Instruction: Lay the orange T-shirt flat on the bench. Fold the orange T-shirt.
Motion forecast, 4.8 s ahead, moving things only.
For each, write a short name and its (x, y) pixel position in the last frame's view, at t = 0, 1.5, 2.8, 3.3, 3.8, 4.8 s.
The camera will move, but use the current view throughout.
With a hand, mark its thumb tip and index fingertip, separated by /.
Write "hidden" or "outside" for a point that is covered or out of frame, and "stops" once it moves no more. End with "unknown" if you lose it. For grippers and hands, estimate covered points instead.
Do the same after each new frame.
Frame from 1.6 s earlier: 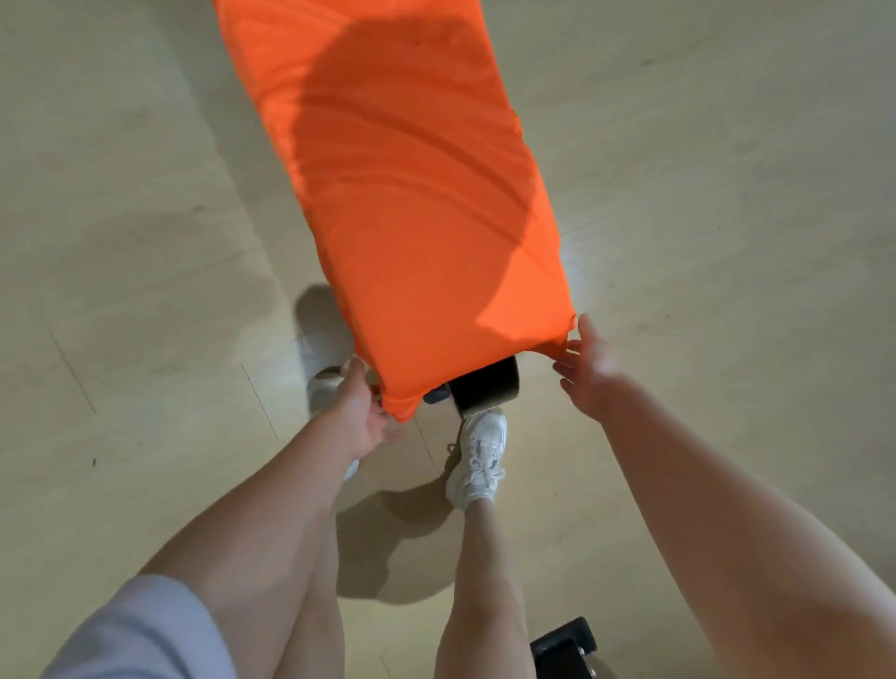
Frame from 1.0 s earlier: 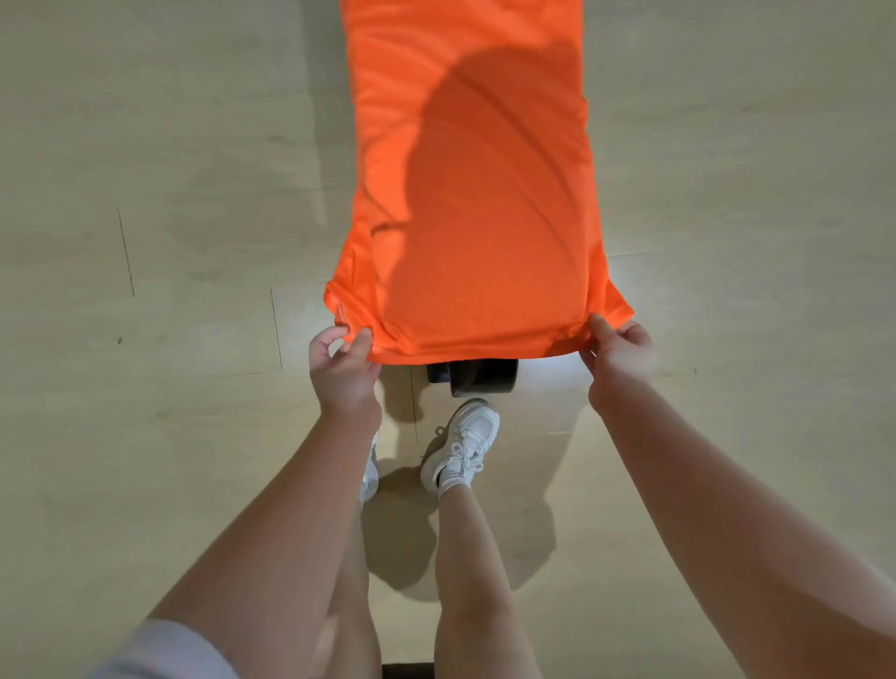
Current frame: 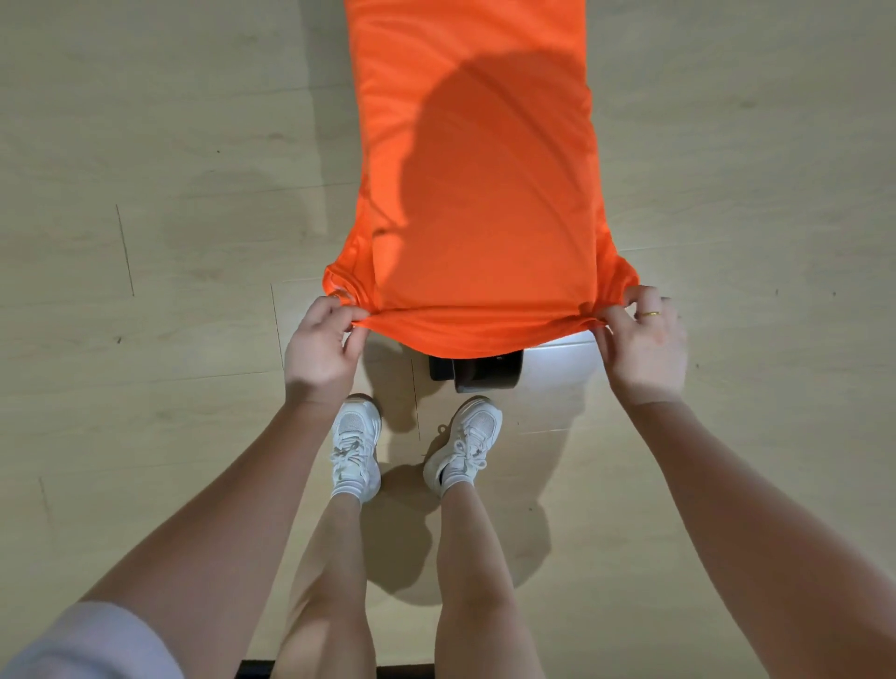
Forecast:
orange T-shirt: (479, 182) outside outside outside outside outside
left hand: (368, 323)/(368, 320) outside outside outside outside outside
right hand: (596, 323)/(599, 323) outside outside (543, 6)/outside outside (339, 1)/(344, 25)

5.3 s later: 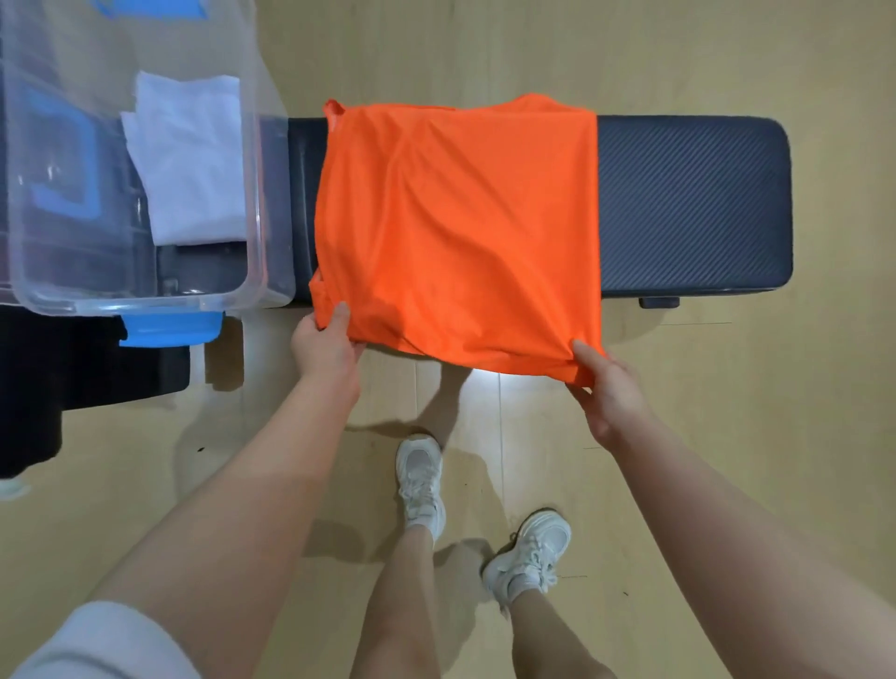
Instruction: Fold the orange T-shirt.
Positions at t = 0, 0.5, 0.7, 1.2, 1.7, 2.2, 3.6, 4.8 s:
orange T-shirt: (459, 238) (547, 358) (585, 456) (540, 338) (497, 194) (494, 201) (519, 201) (508, 200)
left hand: (343, 305)/(342, 300) (374, 416)/(370, 414) (398, 465)/(385, 463) (392, 284)/(383, 282) (360, 131)/(366, 125) (445, 154)/(446, 141) (554, 104)/(546, 116) (497, 130)/(482, 122)
right hand: (570, 343)/(568, 343) (737, 439)/(742, 433) (815, 483)/(818, 484) (698, 249)/(741, 242) (631, 98)/(625, 102) (605, 150)/(616, 99) (632, 104)/(631, 121) (630, 85)/(635, 88)

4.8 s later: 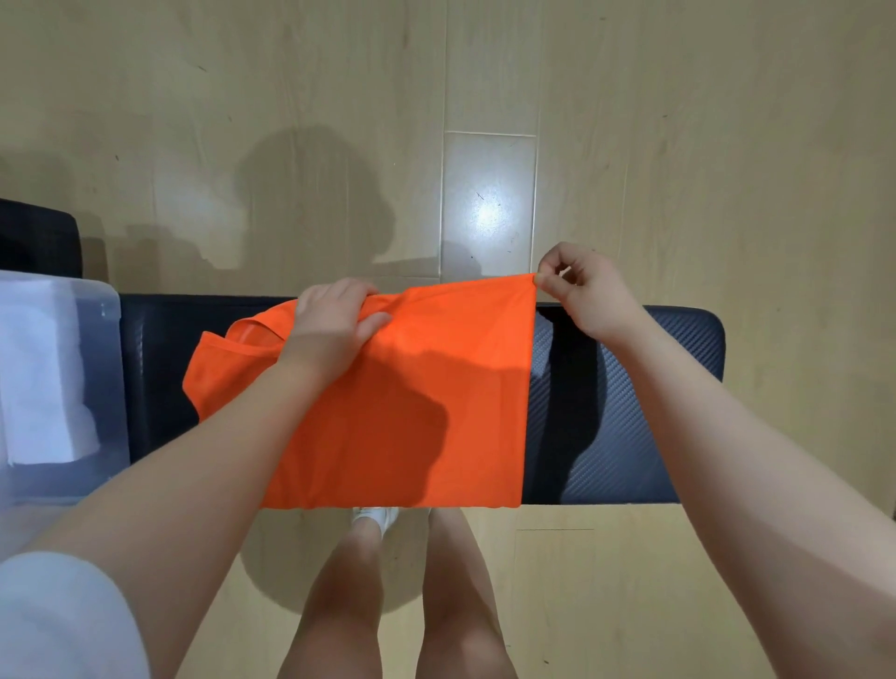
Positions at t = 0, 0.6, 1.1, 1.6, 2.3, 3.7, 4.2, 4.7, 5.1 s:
orange T-shirt: (385, 399) (384, 379) (380, 388) (380, 404) (379, 414) (379, 460) (381, 429) (378, 400) (377, 399)
left hand: (383, 307)/(372, 285) (342, 246)/(315, 254) (384, 387)/(378, 329) (292, 395)/(235, 344) (269, 510)/(269, 490) (261, 530)/(258, 520) (305, 489)/(293, 448) (297, 413)/(294, 406) (313, 437)/(300, 425)
right hand: (537, 276)/(540, 286) (512, 265)/(519, 256) (397, 384)/(401, 325) (514, 421)/(550, 374) (472, 512)/(505, 488) (505, 531)/(537, 510) (511, 484)/(518, 461) (514, 420)/(523, 409) (484, 431)/(493, 411)

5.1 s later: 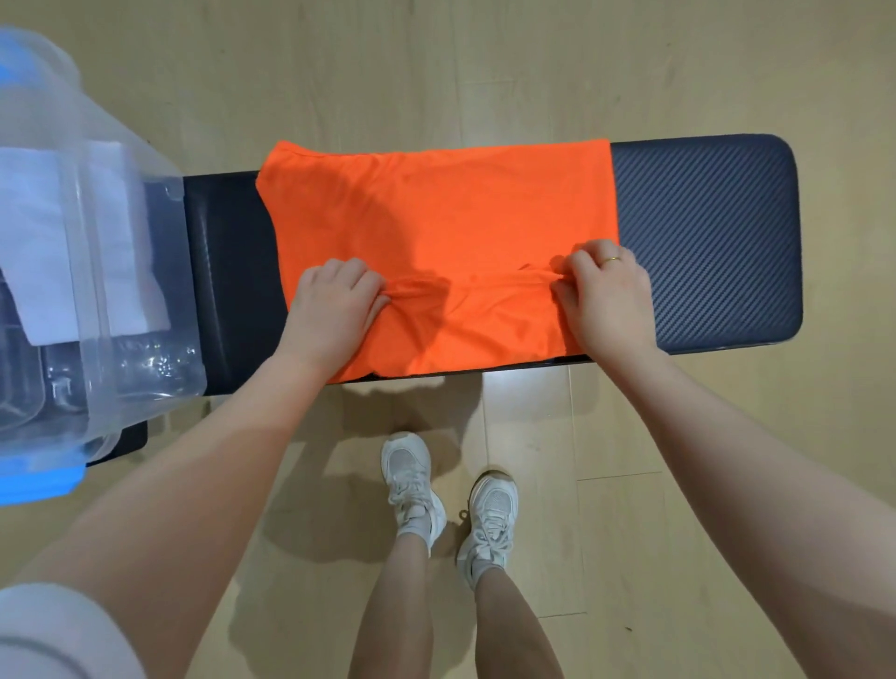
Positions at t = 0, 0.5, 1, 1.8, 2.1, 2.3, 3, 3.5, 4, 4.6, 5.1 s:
orange T-shirt: (445, 256) (443, 251) (440, 256) (450, 280) (453, 267) (446, 238) (450, 265) stops
left hand: (385, 298)/(367, 297) (436, 328)/(423, 277) (413, 342)/(367, 251) (401, 152)/(365, 184) (403, 165)/(365, 189) (383, 133)/(380, 136) (348, 251)/(348, 230) (386, 278)/(367, 283) (433, 259)/(413, 186) (423, 259)/(363, 171) (329, 265)/(270, 264)
right hand: (559, 278)/(564, 262) (441, 326)/(439, 274) (554, 301)/(578, 250) (533, 151)/(540, 173) (531, 141)/(526, 144) (541, 124)/(532, 111) (602, 251)/(598, 227) (554, 268)/(574, 253) (460, 255)/(463, 199) (563, 225)/(599, 174) (449, 279)/(458, 224)

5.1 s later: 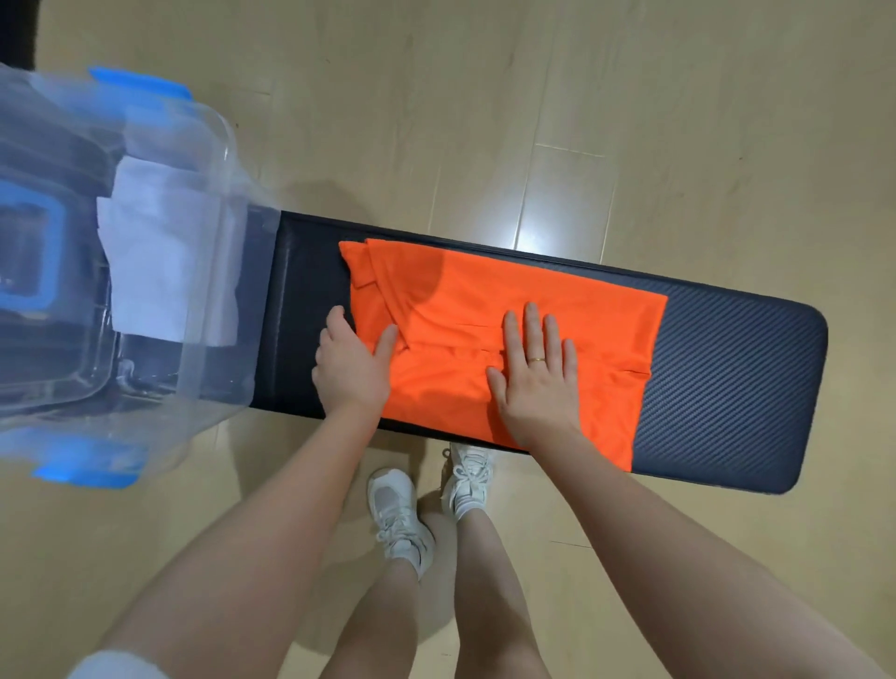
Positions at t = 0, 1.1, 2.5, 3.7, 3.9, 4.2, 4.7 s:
orange T-shirt: (497, 350) (539, 358) (539, 361) (537, 361) (540, 361) (519, 357) (489, 351)
left hand: (388, 323)/(335, 305) (516, 369)/(509, 300) (482, 433)/(456, 319) (506, 432)/(527, 299) (519, 430)/(537, 295) (538, 370)/(548, 312) (454, 319)/(468, 314)
right hand: (491, 366)/(510, 312) (540, 295)/(543, 284) (483, 344)/(504, 292) (610, 355)/(636, 362) (606, 358)/(612, 369) (553, 347)/(592, 300) (486, 348)/(491, 311)

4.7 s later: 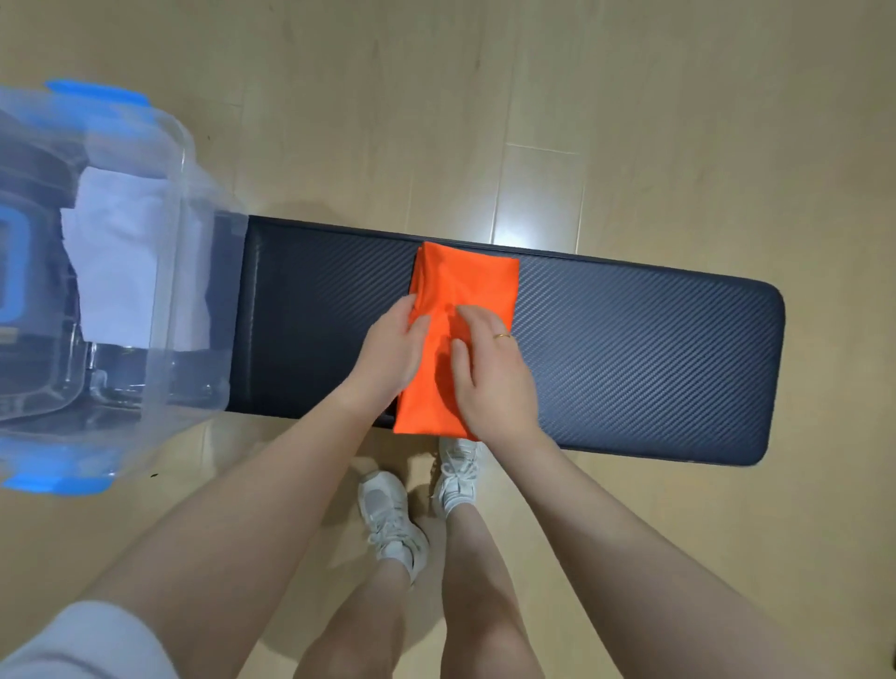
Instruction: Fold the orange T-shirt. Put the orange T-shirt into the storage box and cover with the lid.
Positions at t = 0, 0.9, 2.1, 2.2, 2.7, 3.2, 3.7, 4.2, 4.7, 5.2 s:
orange T-shirt: (459, 340) (459, 317) (410, 317) (348, 300) (52, 284) (159, 273) (160, 271) (144, 272) stops
clear plastic lid with blue handle: (22, 273) (22, 273) (22, 273) (22, 273) (22, 273) (27, 270) (31, 274) outside (119, 287) (181, 312)
left hand: (424, 312)/(438, 307) (422, 327)/(412, 330) (353, 263)/(380, 241) (271, 237)/(301, 210) outside outside outside outside outside outside
right hand: (453, 337)/(458, 302) (435, 324)/(445, 276) (431, 282)/(422, 262) (375, 265)/(369, 231) (36, 266)/(89, 202) (148, 253)/(197, 230) (98, 288)/(138, 214) outside (47, 182)/(89, 167) (165, 227)/(210, 222)

